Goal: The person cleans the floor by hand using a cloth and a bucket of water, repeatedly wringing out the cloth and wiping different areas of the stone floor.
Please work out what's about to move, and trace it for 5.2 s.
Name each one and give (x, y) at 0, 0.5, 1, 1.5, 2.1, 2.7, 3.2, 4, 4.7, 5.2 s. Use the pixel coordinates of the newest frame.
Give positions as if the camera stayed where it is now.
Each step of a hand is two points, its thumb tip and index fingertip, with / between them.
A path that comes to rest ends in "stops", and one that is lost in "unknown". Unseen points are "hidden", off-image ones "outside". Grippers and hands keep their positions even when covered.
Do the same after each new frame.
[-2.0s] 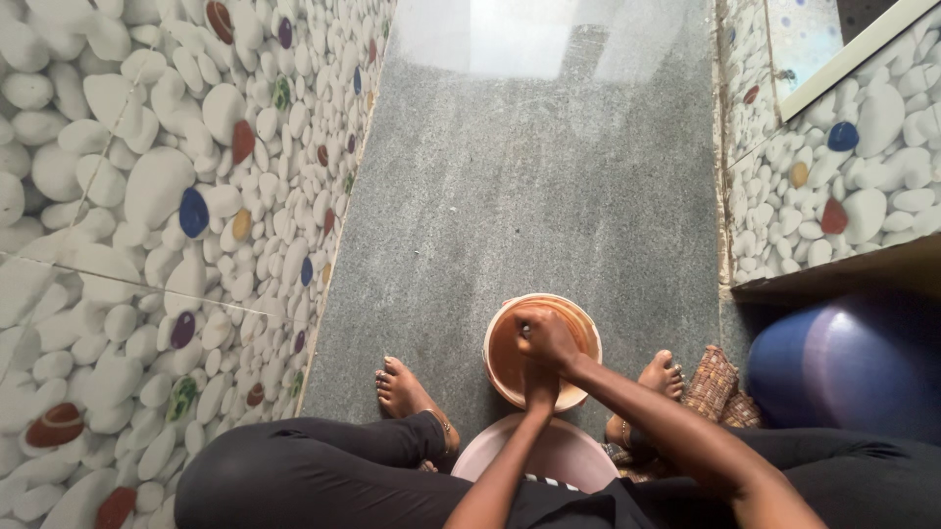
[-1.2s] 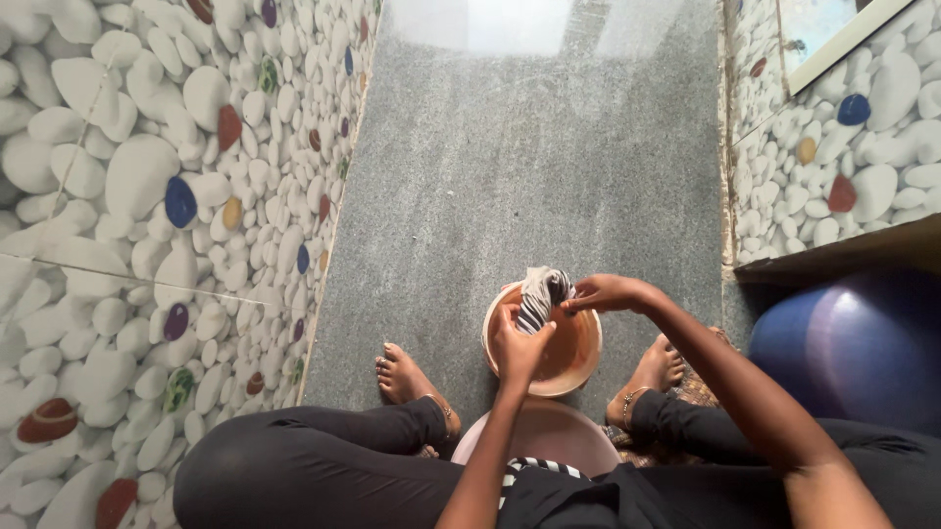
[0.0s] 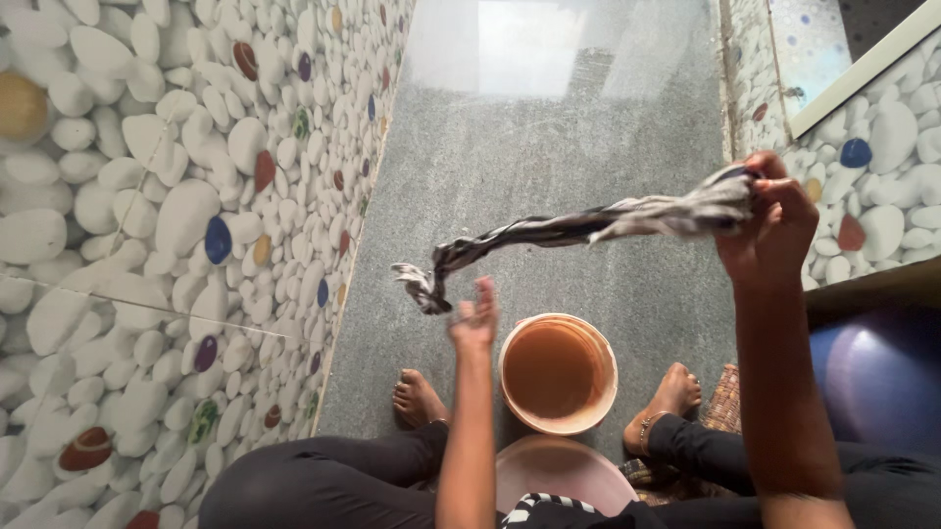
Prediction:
black-and-white striped cloth: (566, 229) (525, 247) (545, 253) (567, 236) (577, 230) (565, 227) (501, 217) (477, 227) (416, 264) (609, 110)
left hand: (446, 291)/(467, 269) (516, 236)/(539, 222) (459, 232)/(499, 236) (474, 233)/(483, 229) (561, 264)/(598, 273) (499, 220)/(496, 213) (409, 177)/(395, 159) (469, 243)/(454, 229) (442, 190)/(428, 173) (449, 173)/(431, 155)
right hand: (748, 188)/(747, 173) (562, 251)/(552, 232) (609, 207)/(599, 207) (646, 193)/(644, 185) (609, 177)/(616, 180) (655, 170)/(668, 162) (570, 162)/(566, 157) (507, 247)/(500, 231) (432, 266)/(411, 251) (592, 116)/(613, 103)

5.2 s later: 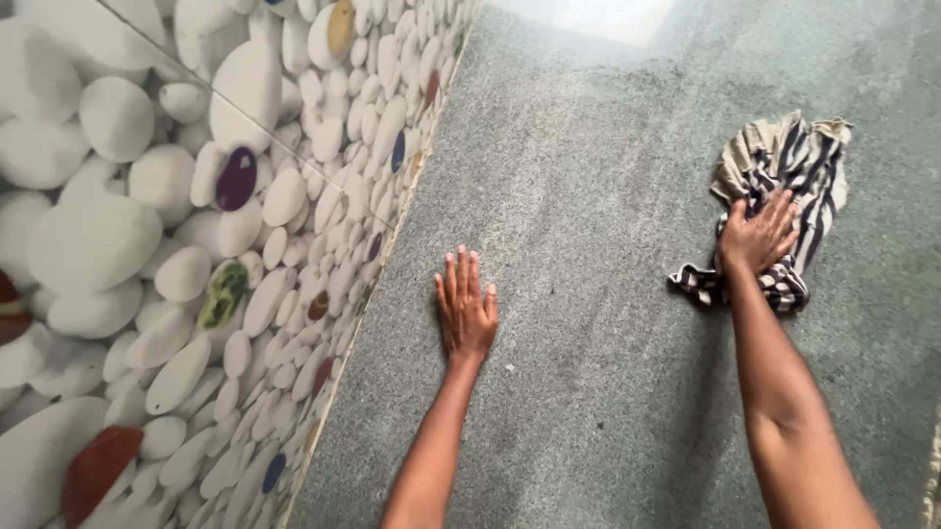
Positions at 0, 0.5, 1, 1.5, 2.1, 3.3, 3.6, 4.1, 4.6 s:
black-and-white striped cloth: (772, 198) (500, 182) (733, 163) (838, 265) (529, 214) (472, 249) (708, 284) (855, 406) (469, 327)
left hand: (489, 284)/(467, 252) (489, 290)/(470, 259) (471, 293)/(457, 261) (469, 286)/(457, 253) (470, 295)/(459, 261) (483, 304)/(474, 267) (493, 321)/(483, 283) (479, 375)/(462, 339) (482, 392)/(461, 349)
right hand: (740, 202)/(782, 186) (447, 227)/(440, 191) (729, 182)/(758, 155) (774, 254)/(803, 250) (544, 224)/(536, 194) (470, 306)/(466, 275) (721, 321)/(740, 288) (798, 391)/(831, 398) (471, 381)/(465, 346)

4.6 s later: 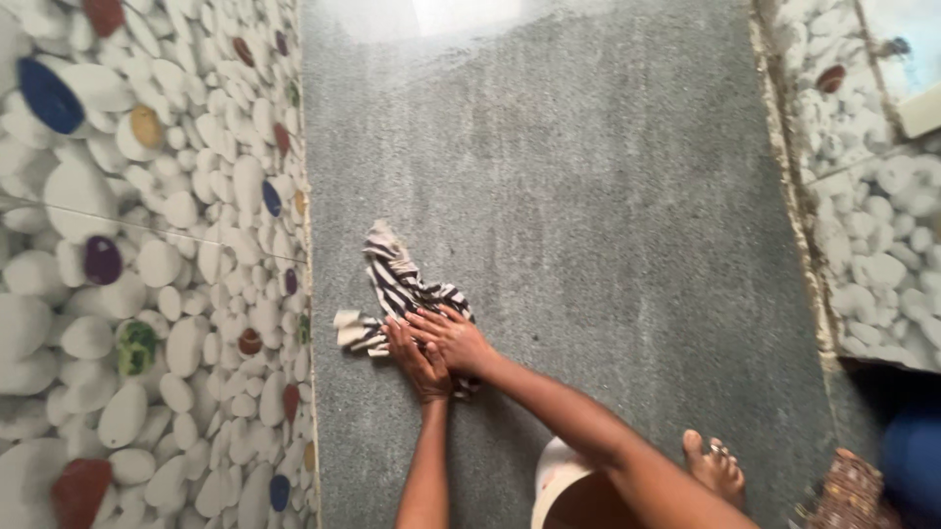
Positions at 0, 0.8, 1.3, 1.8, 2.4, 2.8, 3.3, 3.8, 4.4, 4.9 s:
black-and-white striped cloth: (401, 303) (713, 311) (469, 375) (588, 171) (389, 477) (381, 274) (394, 267) (395, 418) (369, 159) (706, 91)
left hand: (432, 344)/(400, 321) (427, 338)/(398, 319) (392, 342)/(384, 323) (356, 344)/(353, 321) (356, 309)/(342, 291) (373, 293)/(358, 268) (405, 286)/(387, 263) (374, 302)/(355, 288) (398, 274)/(375, 257) (402, 283)/(378, 267)
right hand: (429, 346)/(410, 321) (660, 315)/(693, 299) (499, 382)/(470, 374) (524, 186)/(551, 169) (425, 454)/(404, 454) (415, 265)/(400, 270) (412, 285)/(397, 265) (416, 433)/(403, 418) (389, 172)/(376, 148) (696, 109)/(724, 88)

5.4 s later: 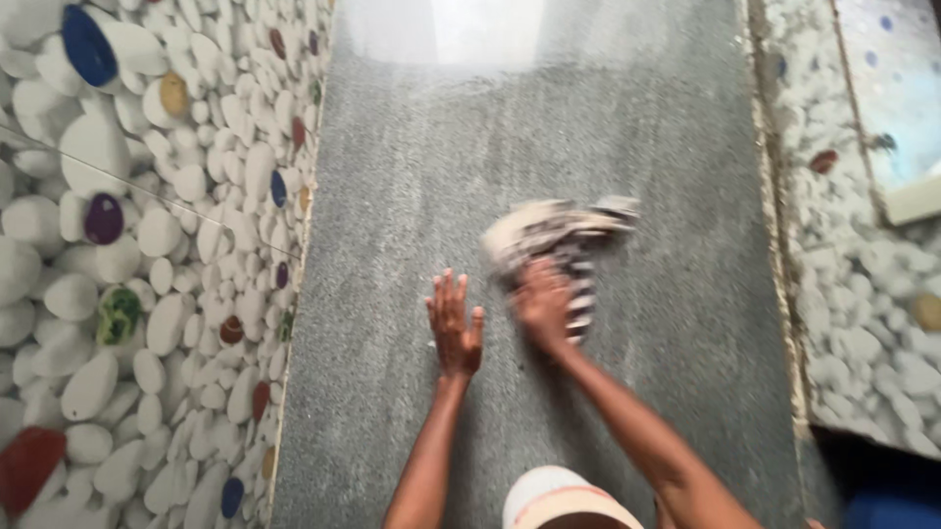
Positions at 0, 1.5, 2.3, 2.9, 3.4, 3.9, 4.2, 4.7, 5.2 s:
black-and-white striped cloth: (551, 250) (512, 407) (394, 468) (393, 479) (392, 482) (427, 505) (385, 485) (329, 350) (364, 332)
small white bucket with orange-stained interior: (568, 504) (568, 504) (568, 504) (614, 512) (595, 485) (581, 509) stops
left hand: (473, 308)/(456, 280) (453, 458)/(467, 439) outside outside outside outside/(417, 513) (395, 527)/(355, 521) (353, 388)/(329, 382) (374, 369)/(345, 361)
right hand: (521, 294)/(533, 267) (538, 432)/(518, 406) (518, 516)/(487, 467) (547, 522)/(528, 515) (525, 476)/(520, 480) (493, 511)/(474, 490) (445, 506)/(418, 492) (354, 349)/(337, 331) (395, 328)/(382, 313)

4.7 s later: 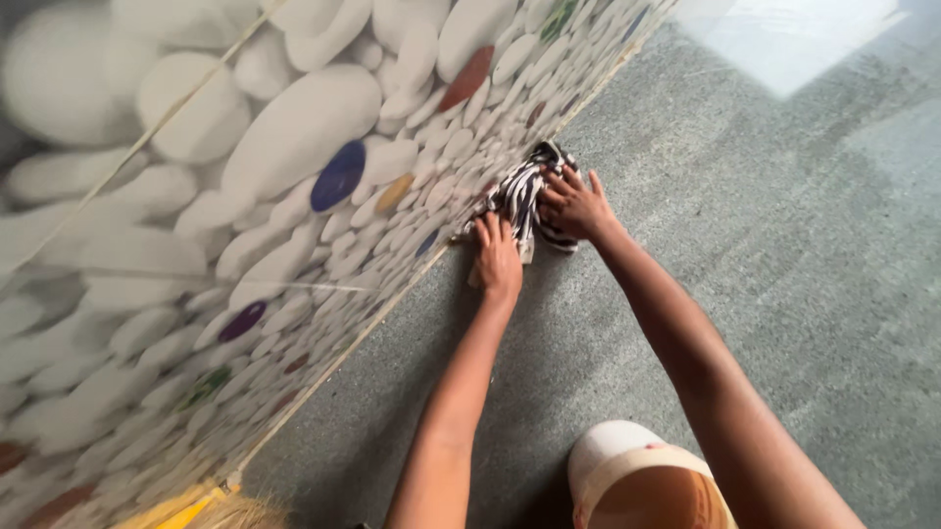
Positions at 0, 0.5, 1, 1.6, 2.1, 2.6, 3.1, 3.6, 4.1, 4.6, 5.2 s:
black-and-white striped cloth: (525, 201) (564, 212) (632, 326) (627, 341) (624, 209) (633, 183) (690, 348) (705, 386) (872, 382) (824, 503) (651, 409)
left hand: (515, 245)/(503, 224) (545, 247)/(531, 220) (593, 357)/(603, 320) (591, 364)/(608, 328) (602, 221)/(601, 184) (611, 212)/(611, 174) (635, 368)/(675, 337) (655, 383)/(687, 341) (824, 377)/(862, 346) (780, 471)/(787, 472) (568, 380)/(591, 373)
right hand: (543, 219)/(541, 193) (590, 232)/(587, 211) (659, 378)/(657, 353) (651, 399)/(649, 373) (638, 237)/(642, 215) (652, 223)/(656, 204) (685, 415)/(697, 396) (694, 451)/(702, 440) (882, 438)/(890, 429) outside (650, 471)/(653, 459)

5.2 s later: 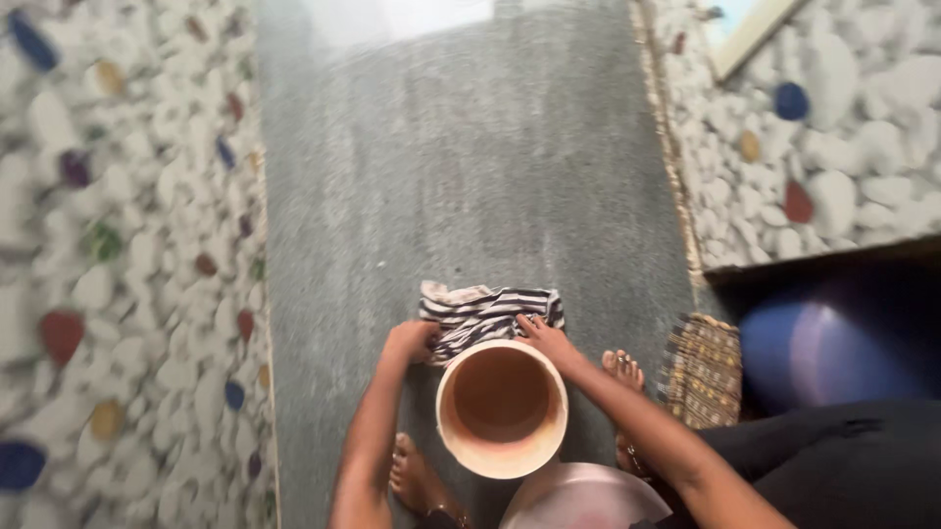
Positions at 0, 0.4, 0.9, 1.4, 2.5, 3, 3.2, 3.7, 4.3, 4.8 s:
black-and-white striped cloth: (488, 314) (447, 334) (458, 413) (488, 504) (527, 397) (518, 392) (511, 379) (517, 413) (497, 402) (500, 392)
left hand: (428, 358)/(438, 337) (431, 373)/(424, 360) (407, 393)/(388, 360) outside (500, 364)/(492, 361) (501, 362)/(497, 360) (499, 366)/(495, 360) (487, 371)/(487, 366) (476, 375)/(502, 375) (492, 382)/(500, 369)
right hand: (525, 346)/(522, 337) (497, 328)/(485, 321) (444, 372)/(441, 376) (585, 425)/(504, 423) (500, 381)/(503, 366) (482, 369)/(489, 358) (488, 369)/(492, 366) (484, 399)/(488, 385) (502, 402)/(488, 394) (502, 394)/(501, 373)

